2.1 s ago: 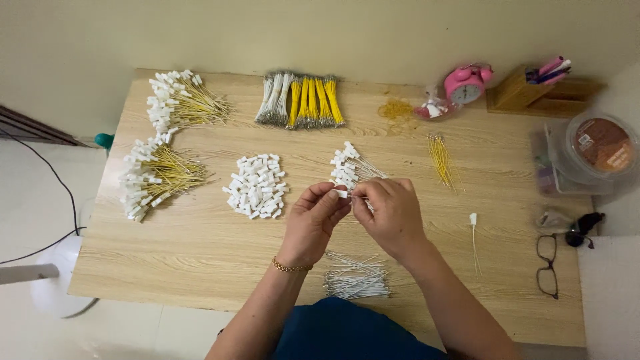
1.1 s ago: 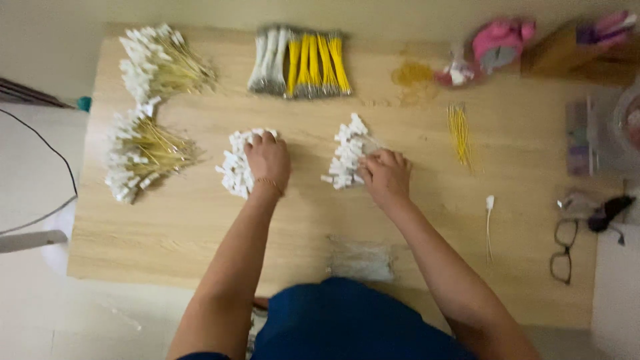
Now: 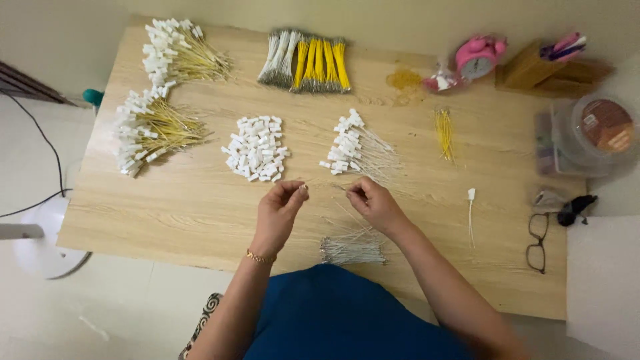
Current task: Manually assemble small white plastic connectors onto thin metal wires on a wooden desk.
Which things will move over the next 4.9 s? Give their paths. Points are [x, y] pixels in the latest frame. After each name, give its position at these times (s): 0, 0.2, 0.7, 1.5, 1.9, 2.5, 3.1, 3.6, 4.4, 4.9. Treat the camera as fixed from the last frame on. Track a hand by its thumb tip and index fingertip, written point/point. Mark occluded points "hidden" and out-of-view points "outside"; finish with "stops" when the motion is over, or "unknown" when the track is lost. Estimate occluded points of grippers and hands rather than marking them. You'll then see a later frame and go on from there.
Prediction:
small white plastic connector: [303, 188] [316, 198] [336, 203] [341, 215] [333, 198] [340, 196] [346, 190] [344, 185] [346, 193] [346, 193]
small bunch of thin white wires: [347, 190] [357, 188] [362, 201] [368, 203] [367, 206] [367, 204] [367, 191] [357, 184] [375, 165] [369, 185]
left hand: [304, 192]/[304, 185] [306, 196]/[310, 184] [330, 194]/[332, 189] [334, 201]/[336, 201] [317, 190]/[329, 185] [323, 189]/[330, 187] [334, 185]/[336, 187] [340, 177]/[335, 173] [316, 162]/[317, 157] [348, 183]/[348, 173]
right hand: [350, 198]/[350, 191] [353, 196]/[349, 195] [354, 209]/[350, 205] [352, 209]/[350, 214] [357, 214]/[357, 208] [351, 210]/[356, 206] [356, 196]/[359, 195] [355, 190]/[358, 192] [369, 172]/[367, 166] [359, 192]/[358, 185]

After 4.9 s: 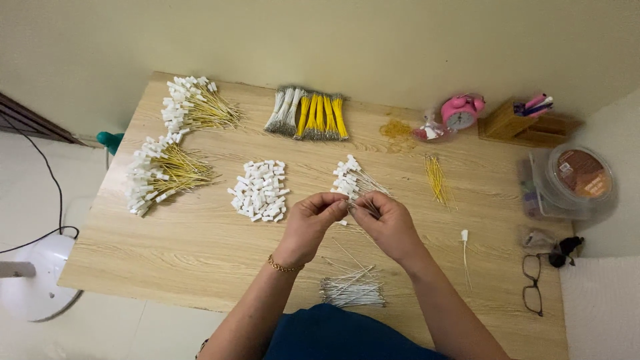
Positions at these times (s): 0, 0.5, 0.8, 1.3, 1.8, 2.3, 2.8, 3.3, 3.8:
left hand: [345, 205]/[345, 198] [341, 206]/[342, 197] [333, 205]/[338, 193] [329, 203]/[337, 194] [329, 203]/[336, 196] [333, 204]/[339, 199] [320, 202]/[316, 192] [303, 192]/[304, 187] [342, 204]/[345, 197]
right hand: [355, 213]/[354, 208] [352, 210]/[352, 207] [359, 210]/[361, 206] [360, 211]/[359, 207] [360, 209]/[356, 205] [355, 212]/[356, 211] [356, 213]/[355, 211] [363, 203]/[359, 192] [355, 214]/[354, 208]

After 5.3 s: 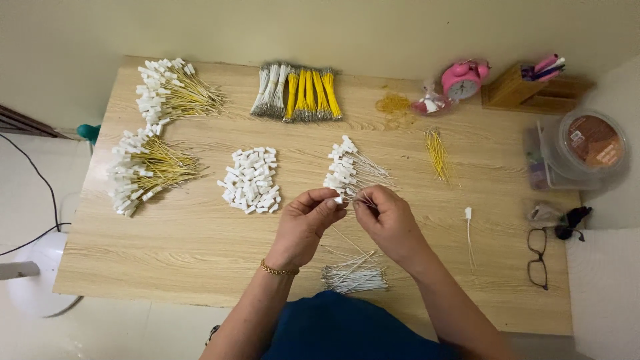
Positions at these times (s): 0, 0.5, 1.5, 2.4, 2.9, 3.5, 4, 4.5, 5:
small bunch of thin white wires: [364, 201] [358, 203] [344, 210] [354, 201] [359, 211] [369, 210] [361, 215] [358, 213] [353, 208]
left hand: [332, 201]/[333, 192] [331, 201]/[335, 194] [329, 206]/[327, 199] [304, 194]/[305, 180] [338, 207]/[341, 205] [335, 210]/[347, 197] [331, 212]/[338, 197] [338, 210]/[337, 203] [280, 204]/[280, 197]
right hand: [358, 208]/[354, 201] [356, 206]/[359, 206] [343, 215]/[343, 213] [351, 207]/[350, 202] [357, 215]/[351, 212] [363, 216]/[361, 212] [359, 220]/[355, 215] [351, 218]/[354, 218] [352, 212]/[350, 211]

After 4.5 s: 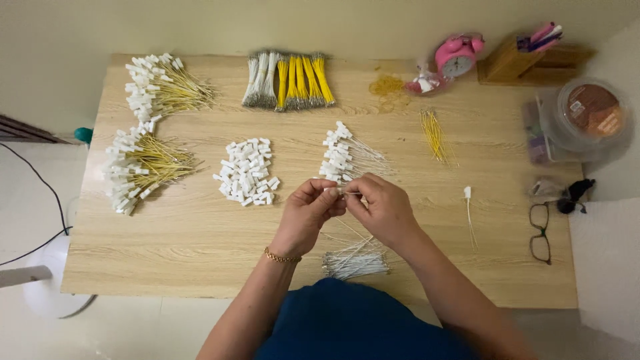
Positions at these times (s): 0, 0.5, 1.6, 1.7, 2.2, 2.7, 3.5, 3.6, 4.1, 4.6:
small white plastic connector: hidden [279, 184] [310, 184] [314, 185] [323, 190] [331, 189] [328, 191] [332, 194] [330, 198] hidden
small bunch of thin white wires: [352, 193] [352, 190] [341, 178] [340, 187] [356, 196] [353, 195] [343, 192] [344, 195] [346, 189] [348, 180]
left hand: [333, 191]/[332, 185] [279, 190]/[278, 183] [306, 188]/[305, 175] [309, 189]/[310, 174] [314, 193]/[318, 175] [323, 191]/[327, 176] [329, 192]/[330, 185] [328, 191]/[325, 184] [272, 183]/[270, 182] [313, 176]/[323, 173]
right hand: [344, 198]/[348, 198] [351, 194]/[349, 193] [342, 182]/[336, 171] [341, 189]/[332, 186] [346, 202]/[347, 196] [347, 198]/[343, 194] [341, 197]/[343, 195] [341, 199]/[340, 196] [350, 188]/[346, 181] [345, 187]/[346, 184]

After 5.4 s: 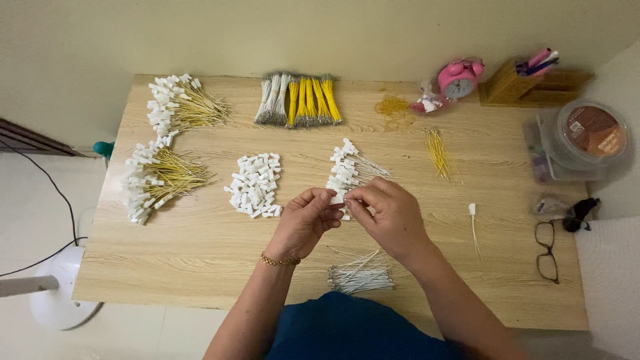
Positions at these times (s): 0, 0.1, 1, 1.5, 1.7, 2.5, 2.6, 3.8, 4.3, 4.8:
left hand: [323, 193]/[331, 194] [322, 191]/[330, 193] [324, 201]/[320, 201] [279, 212]/[275, 206] [280, 214]/[277, 208] [319, 199]/[326, 195] [320, 199]/[328, 196] [321, 197]/[330, 192] [324, 198]/[329, 195] [324, 199]/[326, 197]
right hand: [351, 203]/[351, 202] [352, 200]/[348, 198] [344, 202]/[344, 200] [336, 250]/[340, 245] [333, 252]/[340, 252] [341, 215]/[344, 212] [342, 213]/[343, 211] [347, 206]/[344, 206] [347, 207]/[347, 203] [343, 203]/[342, 204]

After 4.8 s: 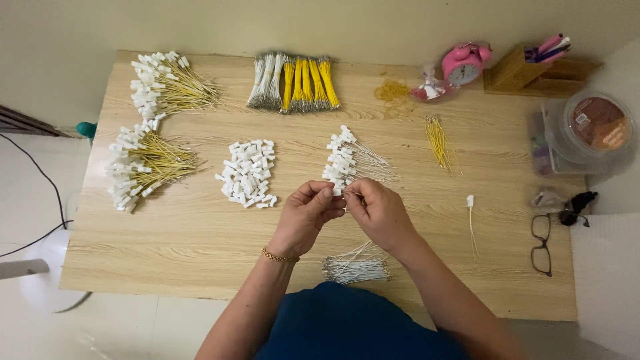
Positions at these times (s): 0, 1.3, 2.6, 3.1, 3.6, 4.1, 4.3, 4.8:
small white plastic connector: hidden [309, 167] [341, 184] [341, 181] hidden hidden hidden hidden
small white plastic connector: hidden [265, 200] [265, 200] [265, 200] [273, 195] [281, 190] [284, 187] [315, 195]
small bunch of thin white wires: hidden hidden hidden hidden hidden [343, 237] [344, 220] [350, 222]
left hand: [328, 190]/[330, 187] [307, 168]/[309, 157] [332, 185]/[332, 178] [336, 185]/[333, 180] [270, 192]/[272, 185] [274, 197]/[274, 190] [288, 192]/[288, 184] [313, 202]/[315, 195]
right hand: [348, 196]/[348, 197] [345, 190]/[342, 184] [355, 192]/[354, 190] [349, 188]/[351, 189] [344, 229]/[344, 225] [347, 240]/[352, 237] [351, 224]/[351, 222] [347, 231]/[349, 232]

